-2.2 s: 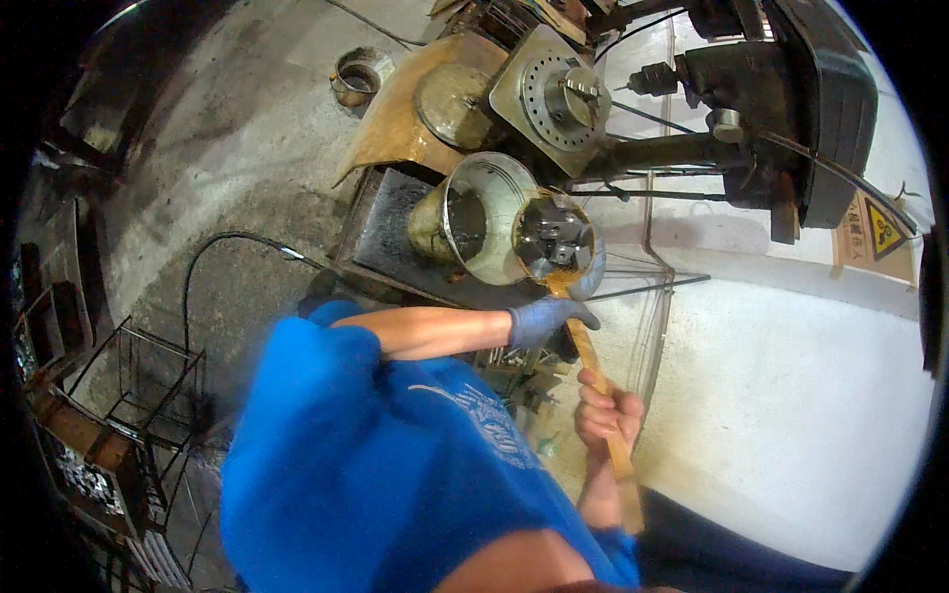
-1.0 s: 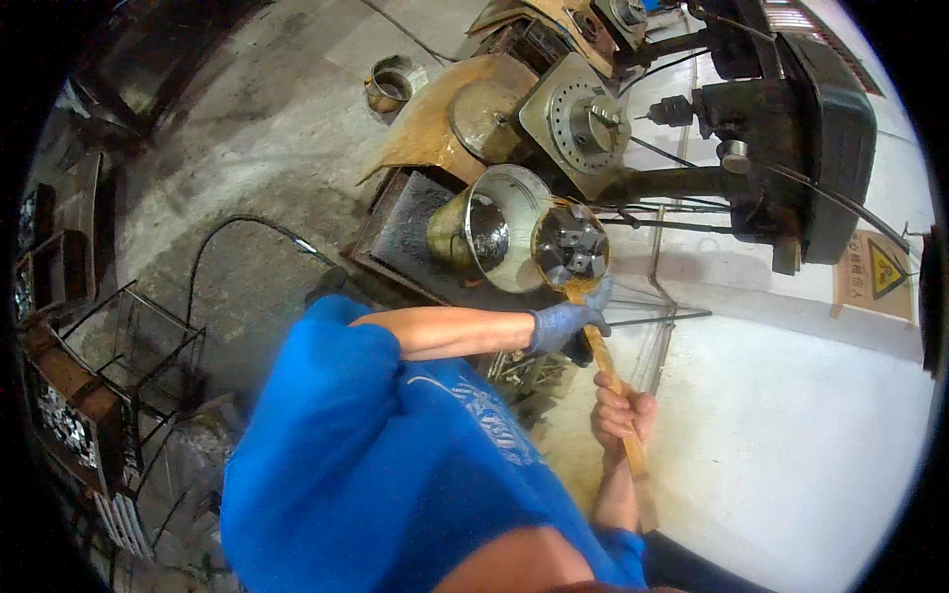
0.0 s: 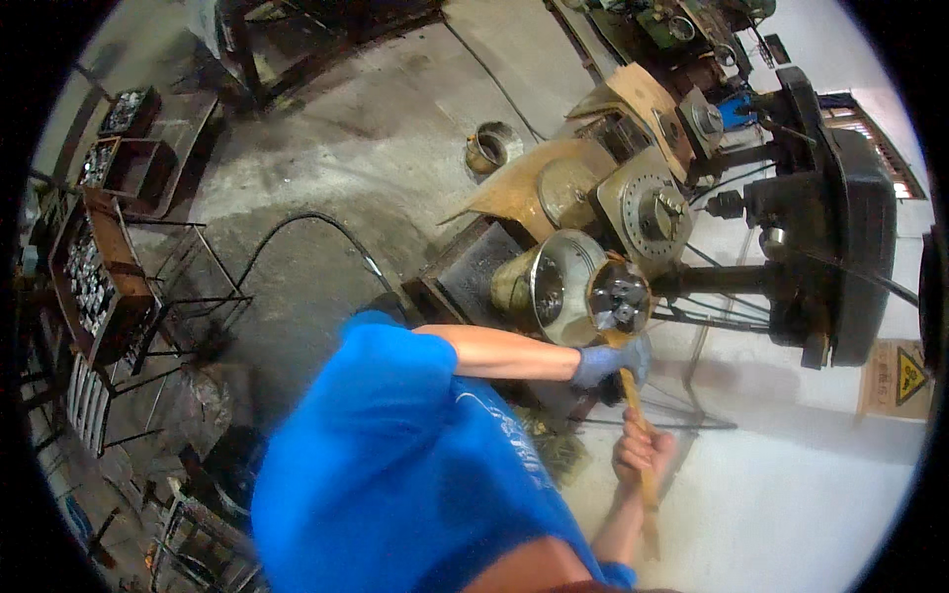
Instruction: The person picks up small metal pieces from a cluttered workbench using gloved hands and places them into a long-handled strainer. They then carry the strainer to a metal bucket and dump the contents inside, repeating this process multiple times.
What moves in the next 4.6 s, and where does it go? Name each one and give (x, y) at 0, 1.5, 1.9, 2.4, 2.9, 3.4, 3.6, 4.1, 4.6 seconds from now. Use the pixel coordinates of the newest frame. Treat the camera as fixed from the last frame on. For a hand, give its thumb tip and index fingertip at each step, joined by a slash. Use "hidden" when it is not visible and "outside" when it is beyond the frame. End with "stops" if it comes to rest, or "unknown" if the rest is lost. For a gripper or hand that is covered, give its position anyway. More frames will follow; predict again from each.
long-handled woven strainer: (623, 356) (212, 128) (166, 124) (139, 136) (136, 156) (107, 151) (82, 153) hidden (107, 451)
batch of small metal blocks: (620, 296) (163, 135) (134, 139) (122, 144) (140, 169) (140, 169) (140, 169) hidden hidden
left hand: (640, 373)/(638, 379) (107, 334)/(106, 328) (137, 358)/(140, 361) (140, 341)/(146, 362) (143, 347)/(150, 369) (150, 348)/(154, 367) (133, 331)/(137, 351) (302, 400)/(305, 410) (373, 493)/(373, 500)
right hand: (666, 433)/(637, 414) (247, 90)/(239, 110) (179, 92)/(180, 102) (147, 135)/(151, 128) (157, 155)/(160, 152) (129, 144)/(129, 144) (120, 146)/(119, 143) (73, 145)/(78, 142) (114, 412)/(119, 413)

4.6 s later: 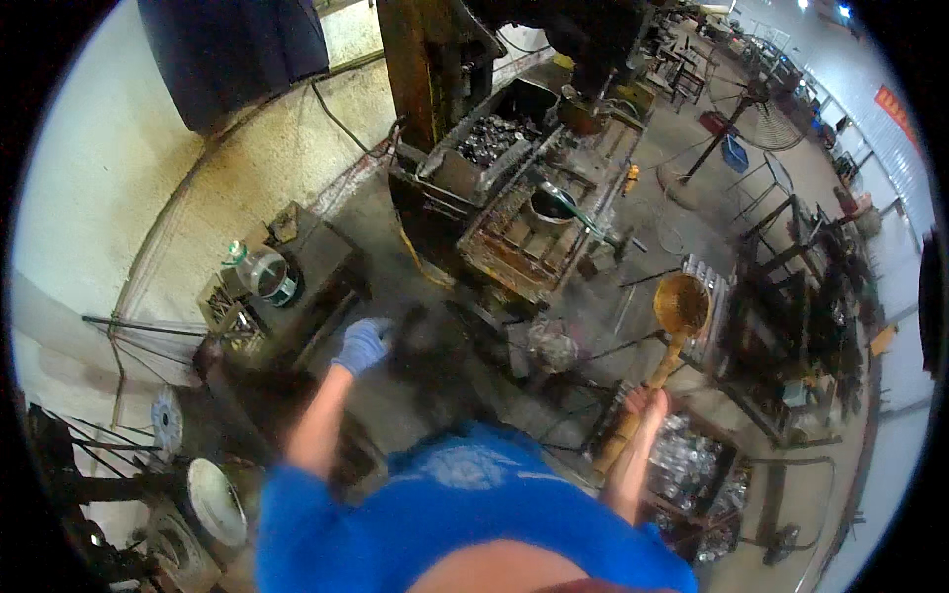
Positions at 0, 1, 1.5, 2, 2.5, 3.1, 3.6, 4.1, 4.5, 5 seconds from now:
long-handled woven strainer: (673, 344) (595, 341) (557, 313) (528, 297) (534, 298) (535, 298) (525, 286) (519, 289) (518, 283) (497, 276)
handful of small metal blocks: hidden hidden hidden hidden hidden hidden hidden hidden (527, 132) (496, 134)
left hand: (389, 336)/(390, 324) (483, 137)/(500, 126) (502, 139)/(529, 139) (495, 139)/(526, 143) (494, 145)/(525, 144) (496, 138)/(524, 140) (497, 136)/(524, 139) (495, 135)/(521, 138) (500, 133)/(517, 136) (495, 158)/(519, 144)
right hand: (657, 385)/(651, 384) (551, 418)/(539, 396) (469, 364)/(466, 351) (433, 327)/(437, 324) (440, 325)/(443, 323) (433, 322)/(439, 320) (423, 309)/(432, 307) (413, 298)/(422, 298) (417, 302)/(425, 302) (434, 327)/(433, 304)

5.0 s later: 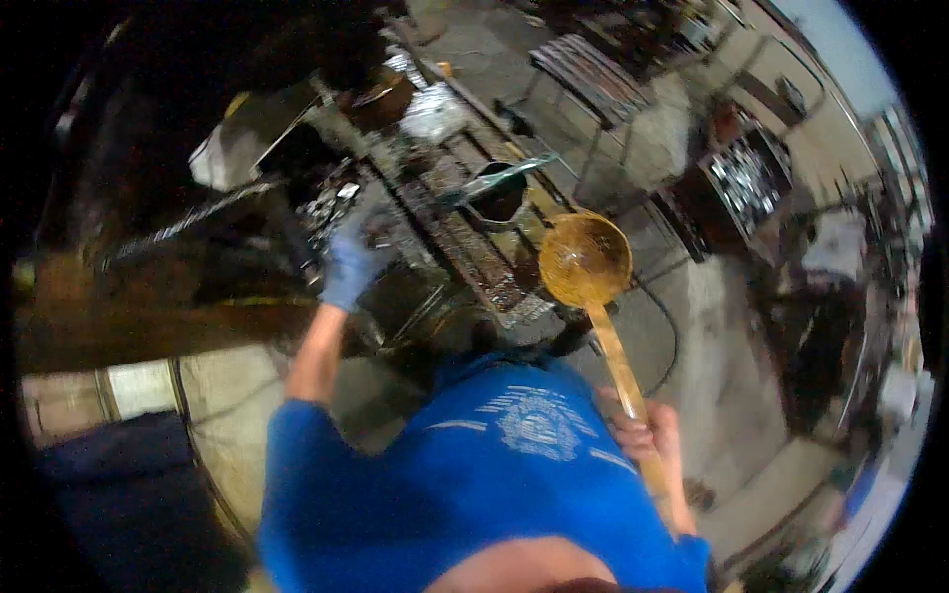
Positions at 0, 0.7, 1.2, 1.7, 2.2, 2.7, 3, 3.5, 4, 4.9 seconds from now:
long-handled woven strainer: (598, 311) (580, 307) stops
handful of small metal blocks: (365, 230) (553, 263) (551, 262) (554, 261) (556, 260) (553, 263) hidden hidden hidden hidden
handful of small metal blocks: hidden hidden hidden hidden hidden (411, 240) (572, 254) (560, 259) stops
left hand: (402, 244)/(392, 204) (398, 201)/(391, 177) (360, 217)/(356, 181) (367, 216)/(358, 183) (367, 210)/(355, 181) (432, 260)/(427, 218) (568, 279)/(582, 243) (354, 194)/(331, 164) (359, 175)/(347, 163) (350, 188)/(339, 169)

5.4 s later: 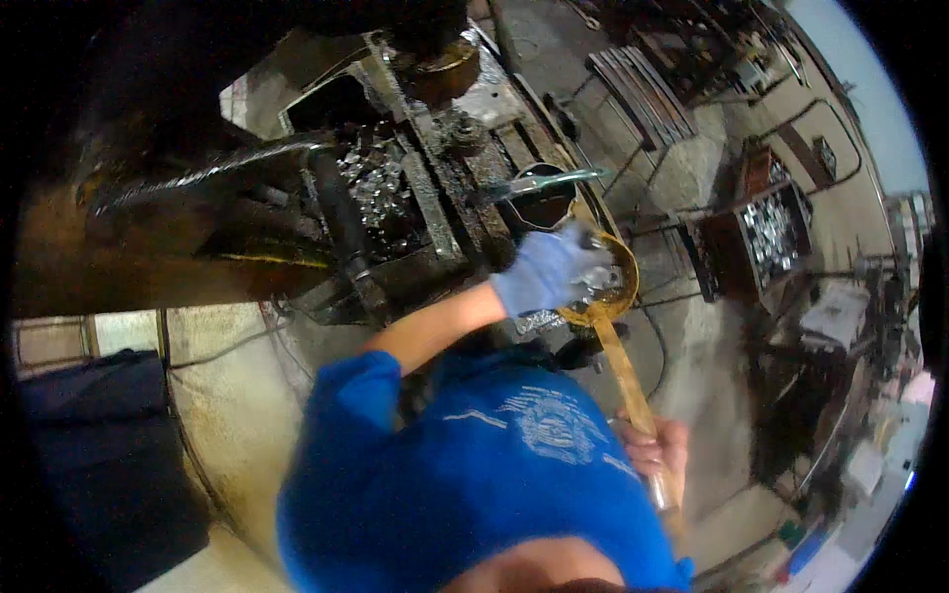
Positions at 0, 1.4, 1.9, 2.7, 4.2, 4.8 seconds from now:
long-handled woven strainer: (603, 326) (603, 324) (605, 327) (616, 341) (607, 329) (607, 328)
handful of small metal blocks: hidden hidden (343, 164) (605, 277) (593, 281) (592, 284)
left hand: (589, 285)/(597, 262) (340, 190)/(347, 159) (342, 185)/(351, 166) (606, 312)/(628, 294) (557, 347)/(570, 344) (410, 208)/(412, 185)

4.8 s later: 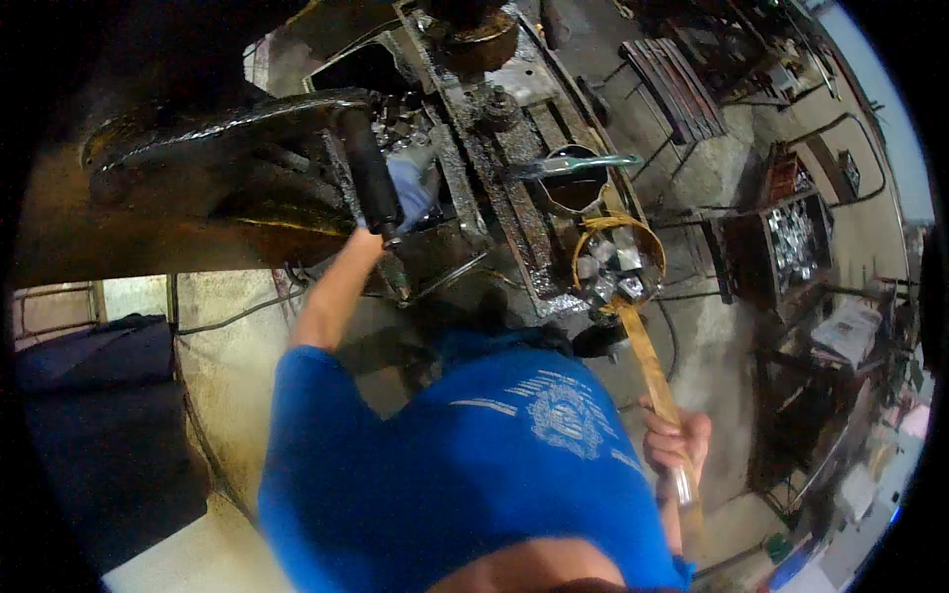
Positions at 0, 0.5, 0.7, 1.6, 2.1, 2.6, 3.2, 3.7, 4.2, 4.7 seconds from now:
long-handled woven strainer: (630, 317) (629, 316) (630, 318) (634, 323) (638, 331) (628, 319) (631, 322) (634, 322) (634, 329) (641, 340)
handful of small metal blocks: hidden hidden hidden (444, 201) (615, 254) (616, 259) (618, 257) (622, 257) (620, 260) hidden
handful of small metal blocks: hidden hidden hidden hidden hidden hidden hidden (403, 161) (530, 229) (636, 248)
left hand: (437, 180)/(439, 157) (387, 175)/(386, 153) (389, 175)/(386, 159) (462, 209)/(459, 175) (598, 278)/(639, 234) (569, 247)/(582, 219) (423, 184)/(418, 155) (418, 178)/(406, 151) (545, 246)/(541, 214) (635, 258)/(653, 232)

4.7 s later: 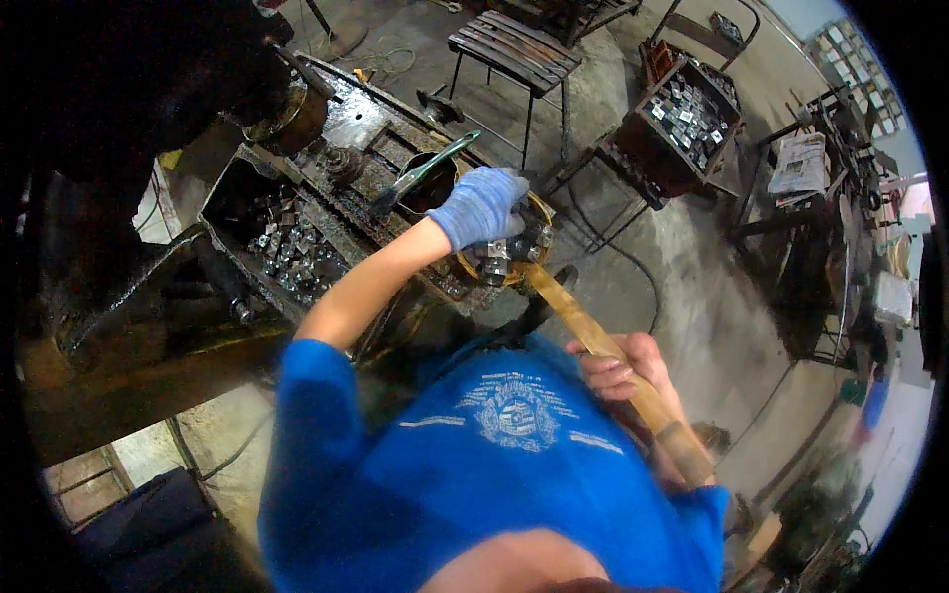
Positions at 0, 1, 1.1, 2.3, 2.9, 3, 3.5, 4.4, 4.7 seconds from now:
handful of small metal blocks: (513, 212) (518, 229) (517, 230) (496, 228) (498, 232) (498, 233) hidden hidden hidden
handful of small metal blocks: hidden hidden hidden hidden (299, 261) (315, 261) (501, 248) stops
left hand: (516, 222)/(521, 189) (532, 248)/(527, 233) (531, 246)/(529, 229) (308, 276)/(309, 269) (310, 265)/(297, 252) (335, 263)/(321, 248) (529, 280)/(513, 260) (529, 272)/(520, 264) (530, 269)/(518, 265)
right hand: (630, 337)/(573, 347) (627, 339)/(574, 344) (627, 339)/(575, 344) (640, 327)/(582, 340) (635, 334)/(577, 340) (636, 332)/(576, 338) (635, 330)/(575, 334) (637, 327)/(575, 332) (640, 344)/(591, 338)

